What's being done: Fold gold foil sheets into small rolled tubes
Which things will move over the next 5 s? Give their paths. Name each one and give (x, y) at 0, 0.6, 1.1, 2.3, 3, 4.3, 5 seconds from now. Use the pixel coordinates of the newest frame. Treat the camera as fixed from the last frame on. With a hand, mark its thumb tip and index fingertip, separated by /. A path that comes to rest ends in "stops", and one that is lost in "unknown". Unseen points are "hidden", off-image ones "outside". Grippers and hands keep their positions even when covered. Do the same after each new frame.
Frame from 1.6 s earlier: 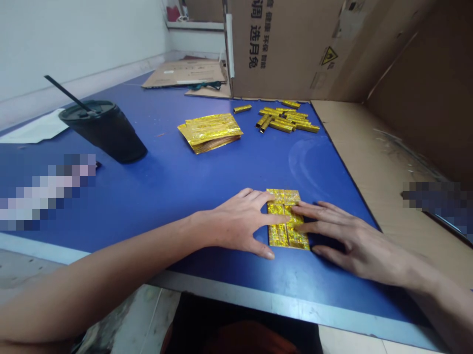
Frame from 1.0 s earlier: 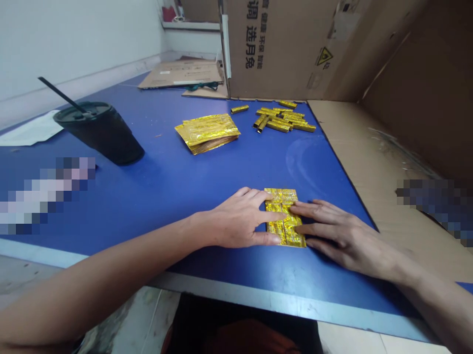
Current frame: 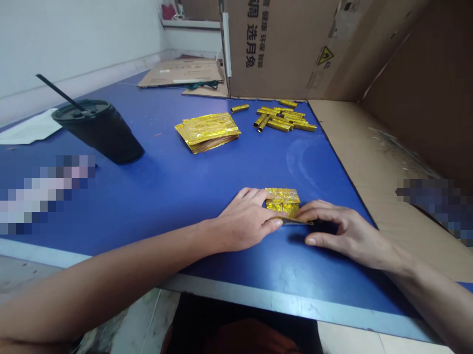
left hand: (280, 222)/(286, 217) (277, 218)/(291, 200) (278, 225)/(292, 214) (277, 228)/(290, 216) (277, 227)/(289, 216) (277, 228)/(279, 219) (283, 251)/(286, 227)
right hand: (303, 239)/(296, 228) (294, 209)/(298, 215) (293, 206)/(297, 211) (296, 205)/(298, 209) (298, 215)/(284, 194) (302, 208)/(286, 192) (301, 207)/(304, 211)

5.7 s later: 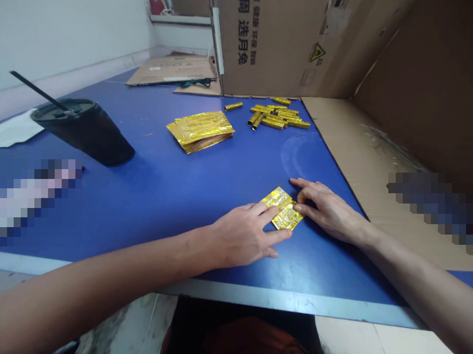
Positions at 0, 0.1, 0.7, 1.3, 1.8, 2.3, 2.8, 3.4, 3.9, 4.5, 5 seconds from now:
gold foil sheet: (282, 210) (282, 210) (281, 207) (279, 209) (277, 208) (272, 208) stops
left hand: (279, 257)/(290, 234) (278, 258)/(290, 234) (279, 258)/(288, 232) (276, 259)/(290, 232) (287, 271)/(292, 227) (287, 276)/(280, 235) (286, 279)/(282, 236) (281, 278)/(280, 236) (271, 253)/(270, 231) (261, 218)/(263, 203) (268, 241)/(264, 198)
right hand: (297, 206)/(301, 209) (297, 205)/(300, 209) (290, 274)/(278, 216) (299, 262)/(290, 211) (300, 250)/(287, 204) (277, 237)/(261, 195) (279, 245)/(263, 199) (276, 241)/(264, 196) (277, 224)/(269, 194) (277, 225)/(272, 199) (278, 231)/(276, 198)

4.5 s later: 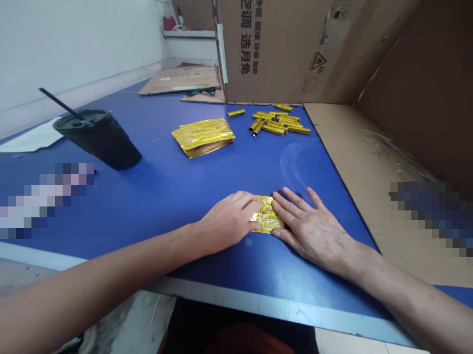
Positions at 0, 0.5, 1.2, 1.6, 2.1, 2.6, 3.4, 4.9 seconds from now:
left hand: (258, 223)/(261, 208) (263, 246)/(262, 203) (265, 264)/(266, 206) (259, 269)/(270, 220) (261, 269)/(269, 218) (258, 295)/(273, 232) (267, 303)/(279, 233) (262, 275)/(270, 229)
right hand: (273, 231)/(270, 204) (274, 236)/(274, 203) (278, 217)/(273, 197) (281, 214)/(274, 198) (265, 261)/(262, 207) (282, 221)/(267, 202) (293, 206)/(285, 180) unknown

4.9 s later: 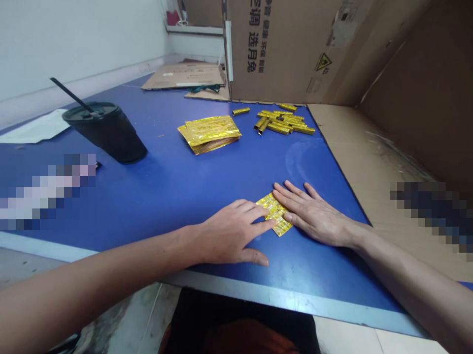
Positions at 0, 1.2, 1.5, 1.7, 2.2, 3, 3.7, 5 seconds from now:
gold foil sheet: (276, 213) (283, 219) (283, 218) (283, 219) (284, 218) (281, 216) stops
left hand: (270, 269)/(276, 225) (300, 305)/(287, 247) (299, 303)/(287, 246) (298, 299)/(288, 246) unknown

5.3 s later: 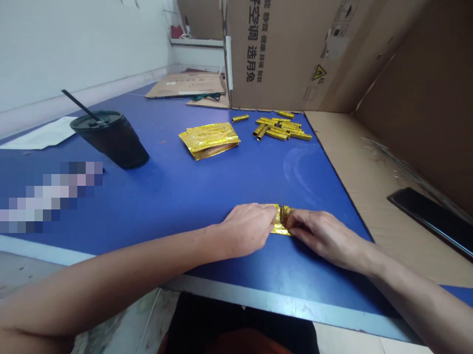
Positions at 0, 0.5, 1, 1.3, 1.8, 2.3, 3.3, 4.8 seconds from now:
left hand: (270, 224)/(270, 226) (268, 224)/(265, 219) (276, 234)/(280, 232) (253, 237)/(270, 233) (273, 242)/(271, 236) (277, 237)/(281, 230) (279, 235)/(280, 228) (266, 233)/(287, 231)
right hand: (295, 228)/(292, 234) (297, 227)/(299, 232) (296, 227)/(299, 232) (297, 226)/(299, 231) (295, 237)/(288, 239) (296, 236)/(284, 241) unknown

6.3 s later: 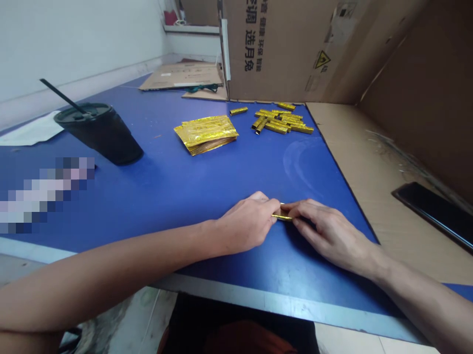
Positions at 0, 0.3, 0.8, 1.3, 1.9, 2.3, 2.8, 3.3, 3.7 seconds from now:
gold foil sheet: (281, 211) (282, 210) (281, 207) (281, 210) (284, 200) (286, 209) (281, 234) (286, 239) (287, 239)
left hand: (274, 216)/(275, 221) (274, 207)/(276, 215) (271, 198)/(274, 206) (272, 204)/(273, 204) (277, 199)/(280, 198) (284, 202)/(284, 207) (287, 221)/(286, 229) (286, 224)/(287, 228) (297, 231)/(288, 229)
right hand: (297, 219)/(288, 224) (295, 211)/(285, 215) (292, 203)/(283, 208) (293, 205)/(288, 211) (293, 198)/(289, 191) (302, 204)/(302, 216) (296, 217)/(298, 229) (295, 217)/(304, 232) (293, 217)/(300, 230)

